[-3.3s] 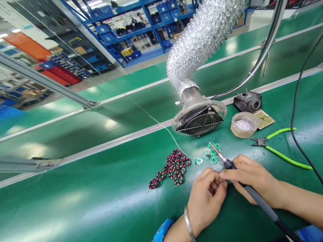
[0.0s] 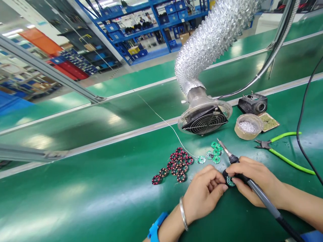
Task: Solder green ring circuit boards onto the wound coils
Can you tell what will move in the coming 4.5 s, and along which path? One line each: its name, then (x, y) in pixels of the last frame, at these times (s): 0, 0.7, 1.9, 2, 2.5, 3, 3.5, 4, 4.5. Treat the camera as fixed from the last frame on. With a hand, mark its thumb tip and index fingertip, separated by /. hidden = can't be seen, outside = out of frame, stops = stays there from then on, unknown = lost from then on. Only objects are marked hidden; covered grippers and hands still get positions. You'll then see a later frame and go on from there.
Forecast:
soldering iron: (251, 183) (253, 191) (276, 193) (277, 193) (276, 193) (277, 186) (251, 189) (257, 184) (251, 185)
left hand: (228, 187)/(226, 185) (229, 184)/(226, 188) (223, 187)/(226, 189) (223, 187)/(226, 189) (223, 186)/(225, 189) (224, 186)/(225, 189) (227, 186)/(227, 187) (228, 184)/(233, 183) (223, 186)/(230, 181)
right hand: (237, 178)/(227, 176) (239, 181)/(228, 184) (260, 193)/(250, 193) (260, 194)/(251, 195) (259, 193)/(250, 194) (261, 186)/(247, 176) (238, 184)/(229, 182) (240, 182)/(232, 176) (238, 183)/(227, 177)

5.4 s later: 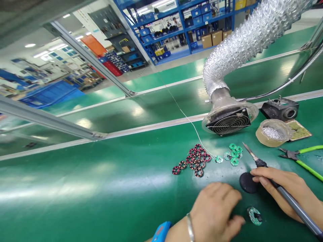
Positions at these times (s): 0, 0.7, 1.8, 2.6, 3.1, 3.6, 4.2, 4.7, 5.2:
soldering iron: (280, 189) (278, 186) (281, 207) (287, 184) (279, 197) (278, 197) (271, 195) (271, 194) (276, 199)
red wound coil: hidden (240, 181) (249, 181) (251, 181) hidden hidden hidden hidden hidden
green ring circuit board: hidden hidden hidden hidden (247, 177) (247, 180) (248, 184) stops
left hand: (239, 211)/(236, 199) (237, 186)/(241, 181) (242, 178)/(247, 175) (232, 162)/(234, 163) (244, 174)/(241, 180) (241, 181)/(244, 183) (235, 184)/(240, 186) (244, 183)/(246, 184) (241, 180)/(243, 184)
right hand: (261, 180)/(252, 174) (262, 175)/(252, 169) (258, 194)/(255, 196) (262, 176)/(261, 167) (253, 183)/(253, 177) (260, 184)/(251, 179) (255, 189)/(246, 184) (256, 188)/(244, 181) (260, 188)/(246, 183)

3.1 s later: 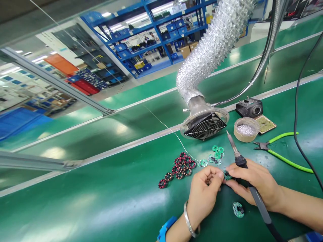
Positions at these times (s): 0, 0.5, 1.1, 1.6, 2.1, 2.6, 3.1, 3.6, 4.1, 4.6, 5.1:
soldering iron: (251, 187) (251, 187) (248, 187) (248, 186) (251, 190) (262, 185) (272, 201) (271, 201) (271, 190) (273, 200) (271, 210)
green ring circuit board: (227, 175) (228, 178) (230, 181) stops
left hand: (224, 173)/(223, 179) (222, 180)/(226, 182) (218, 184)/(222, 185) (226, 181)/(229, 182) (224, 179)/(226, 182) (222, 181)/(227, 184) stops
right hand: (232, 180)/(229, 174) (238, 179)/(228, 176) (236, 185)/(226, 182) (237, 184)/(225, 179) (239, 183)/(226, 181) (248, 180)/(234, 168) (256, 197)/(244, 196) (257, 197)/(245, 195) (254, 186)/(241, 177) (255, 193)/(241, 186) (258, 197)/(246, 200)

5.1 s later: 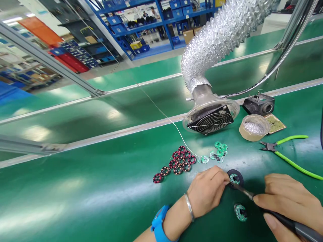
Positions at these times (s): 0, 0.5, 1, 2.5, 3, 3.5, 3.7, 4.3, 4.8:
soldering iron: (289, 223) (296, 220) (268, 192) (285, 201) (289, 207) (289, 206) (296, 204) (287, 205) (295, 204)
right hand: (271, 206)/(257, 208) (275, 208)/(260, 205) (249, 181)/(239, 175) (265, 197)/(249, 182) (269, 203)/(259, 202) (270, 201)/(259, 201) (275, 197)/(262, 194) (268, 203)/(255, 199) (276, 198)/(263, 196)

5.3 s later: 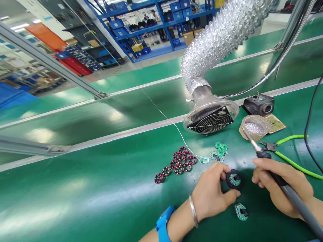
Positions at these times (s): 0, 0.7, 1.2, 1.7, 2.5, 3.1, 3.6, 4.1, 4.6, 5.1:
soldering iron: (284, 186) (260, 192) (260, 193) (292, 207) (287, 209) (292, 208) (287, 209) (295, 209) (289, 208) (297, 213)
left hand: (237, 195)/(231, 178) (234, 186)/(232, 189) (225, 185)/(227, 188) stops
right hand: (260, 175)/(252, 167) (243, 182)/(232, 180) (245, 183)/(233, 181) (271, 204)/(256, 196) (268, 204)/(255, 201) (272, 203)/(259, 200) (268, 205)/(257, 203) (273, 204)/(261, 203) (271, 206)/(259, 202) unknown

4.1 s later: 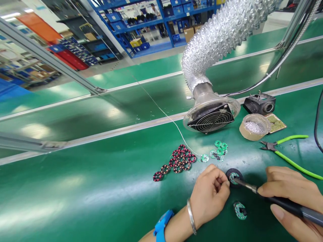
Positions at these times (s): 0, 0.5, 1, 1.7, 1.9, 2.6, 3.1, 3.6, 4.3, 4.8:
soldering iron: (296, 209) (290, 209) (298, 213) (309, 219) (310, 234) outside outside (298, 237) (299, 232) (277, 241)
solder wire: (174, 122) (174, 122) (174, 122) (175, 120) (160, 133) (179, 125) (179, 125) (170, 122) (172, 123) (186, 127)
left hand: (226, 185)/(226, 188) (225, 184)/(226, 188) (226, 184)/(227, 188) (200, 154)/(199, 156) (207, 162)/(208, 165) (214, 180)/(219, 180) (214, 180)/(219, 180) (219, 184)/(224, 183) (196, 157)/(197, 162) (215, 176)/(222, 176)

